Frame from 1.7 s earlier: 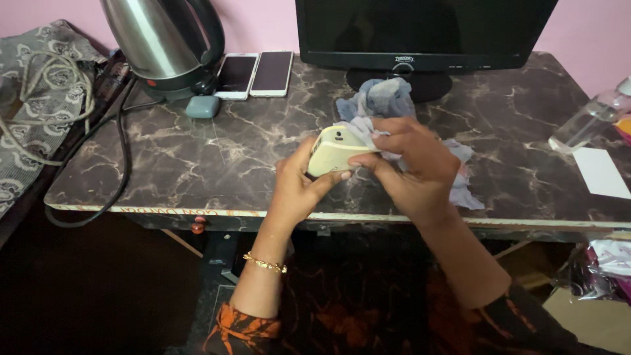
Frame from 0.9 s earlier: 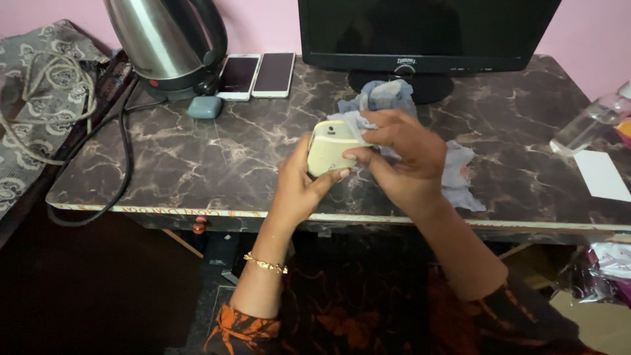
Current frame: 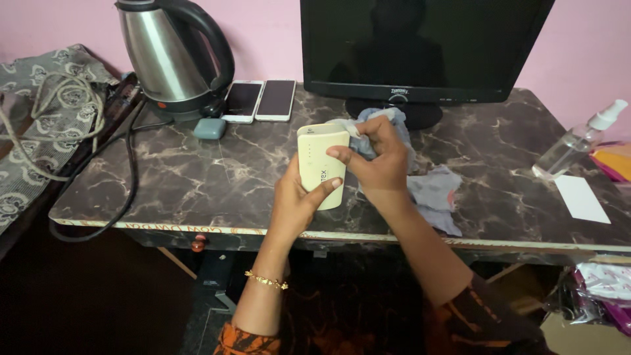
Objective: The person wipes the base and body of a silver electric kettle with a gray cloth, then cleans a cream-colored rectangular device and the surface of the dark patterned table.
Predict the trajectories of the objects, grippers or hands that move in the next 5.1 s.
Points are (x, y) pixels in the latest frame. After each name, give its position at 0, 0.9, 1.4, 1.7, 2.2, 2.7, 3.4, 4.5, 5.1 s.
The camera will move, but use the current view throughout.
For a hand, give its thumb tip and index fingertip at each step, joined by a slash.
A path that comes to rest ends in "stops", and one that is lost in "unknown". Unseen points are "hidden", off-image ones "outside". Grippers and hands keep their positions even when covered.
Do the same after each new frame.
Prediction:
cream rectangular power bank: (322, 166) (305, 167) (296, 166) (296, 163) (293, 168) (304, 167) (313, 168) (325, 177) (318, 183)
thin light gray wiping cloth: (419, 185) (384, 179) (361, 187) (363, 185) (366, 178) (366, 184) (331, 162) (360, 210) (340, 185)
left hand: (339, 180)/(323, 152) (260, 152)/(297, 146) (252, 155)/(294, 147) (253, 155)/(295, 150) (272, 155)/(298, 149) (282, 154)/(307, 148) (298, 155)/(326, 147) (293, 156)/(330, 144) (292, 159)/(325, 146)
right hand: (333, 150)/(353, 139) (290, 199)/(277, 149) (288, 256)/(283, 184) (297, 222)/(277, 181) (294, 198)/(285, 158) (347, 193)/(336, 177) (306, 153)/(303, 123) (364, 193)/(362, 177) (301, 171)/(301, 124)

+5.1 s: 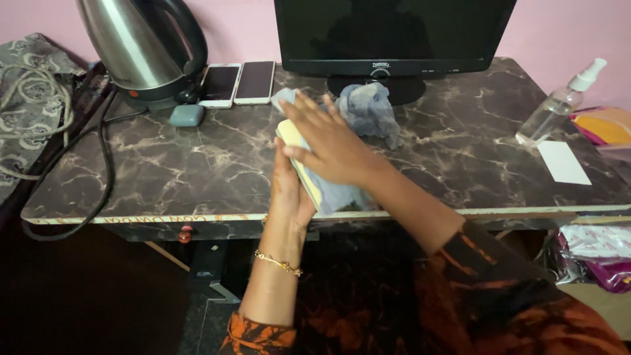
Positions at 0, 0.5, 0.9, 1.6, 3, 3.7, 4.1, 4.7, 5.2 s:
cream rectangular power bank: (305, 163) (304, 155) (307, 149) (304, 163) (318, 166) (307, 158) (338, 140) (334, 95) (262, 131)
thin light gray wiping cloth: (325, 163) (346, 186) (335, 176) (342, 187) (334, 173) (347, 188) (359, 203) (349, 190) (344, 189)
left hand: (275, 139)/(309, 125) (271, 139)/(312, 131) (255, 143)/(308, 131) (274, 137)/(313, 129) (293, 129)/(318, 129) (259, 147)/(286, 128) (316, 141)/(275, 106) (332, 99)/(306, 64) (283, 140)/(263, 105)
right hand: (285, 150)/(282, 102) (323, 211)/(300, 192) (302, 182)/(281, 148) (325, 184)/(311, 168) (319, 114)/(321, 125) (340, 148)/(342, 149) (366, 132)/(349, 147) (347, 154)/(350, 169) (342, 162)/(342, 167)

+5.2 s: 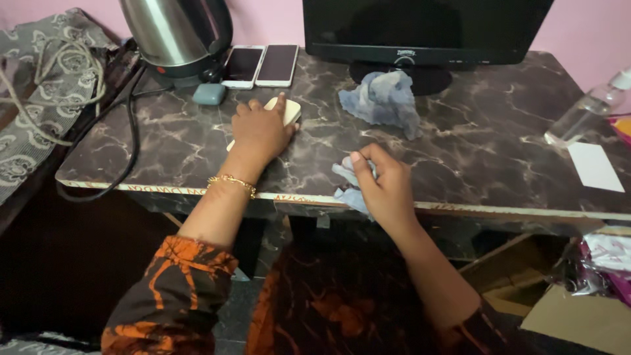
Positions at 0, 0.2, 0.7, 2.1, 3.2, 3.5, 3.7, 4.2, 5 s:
cream rectangular power bank: (274, 118) (270, 121) (309, 96) (313, 66) (327, 60) stops
thin light gray wiping cloth: (353, 183) (352, 185) (347, 186) (349, 186) (433, 130) (378, 148) (410, 174) (587, 189) (596, 224)
fluffy blue-gray cloth: (382, 102) (382, 102) (382, 102) (382, 102) (302, 120) (258, 109) (253, 110) (291, 91) (291, 91)
left hand: (298, 129)/(281, 93) (280, 144)/(253, 112) (327, 114)/(296, 98) (303, 77)/(300, 74) (291, 142)/(301, 131) (250, 134)/(256, 121) (269, 144)/(264, 129) (367, 176)/(358, 156) (359, 213)/(353, 199)
right hand: (354, 156)/(354, 161) (352, 157)/(351, 162) (344, 158)/(347, 162) (335, 166)/(338, 162) (395, 128)/(428, 101) (348, 167)/(360, 124) (387, 217)/(395, 165) (574, 208)/(583, 177) (615, 236)/(609, 213)

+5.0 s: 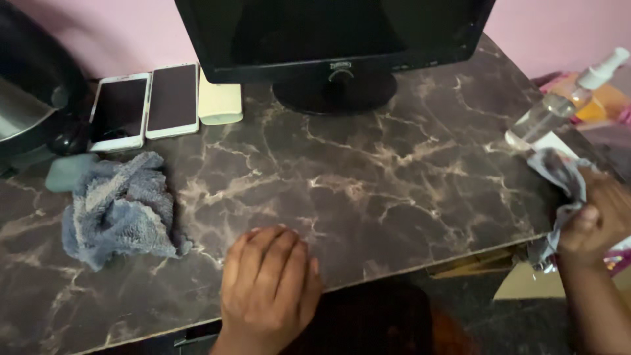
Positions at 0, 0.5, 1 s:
thin light gray wiping cloth: (564, 192) (549, 145) (560, 158)
left hand: (312, 256)/(302, 240) (290, 157)/(281, 149) (313, 170)/(313, 167)
right hand: (588, 208)/(573, 176) (559, 135)/(572, 124) (592, 157)/(592, 146)

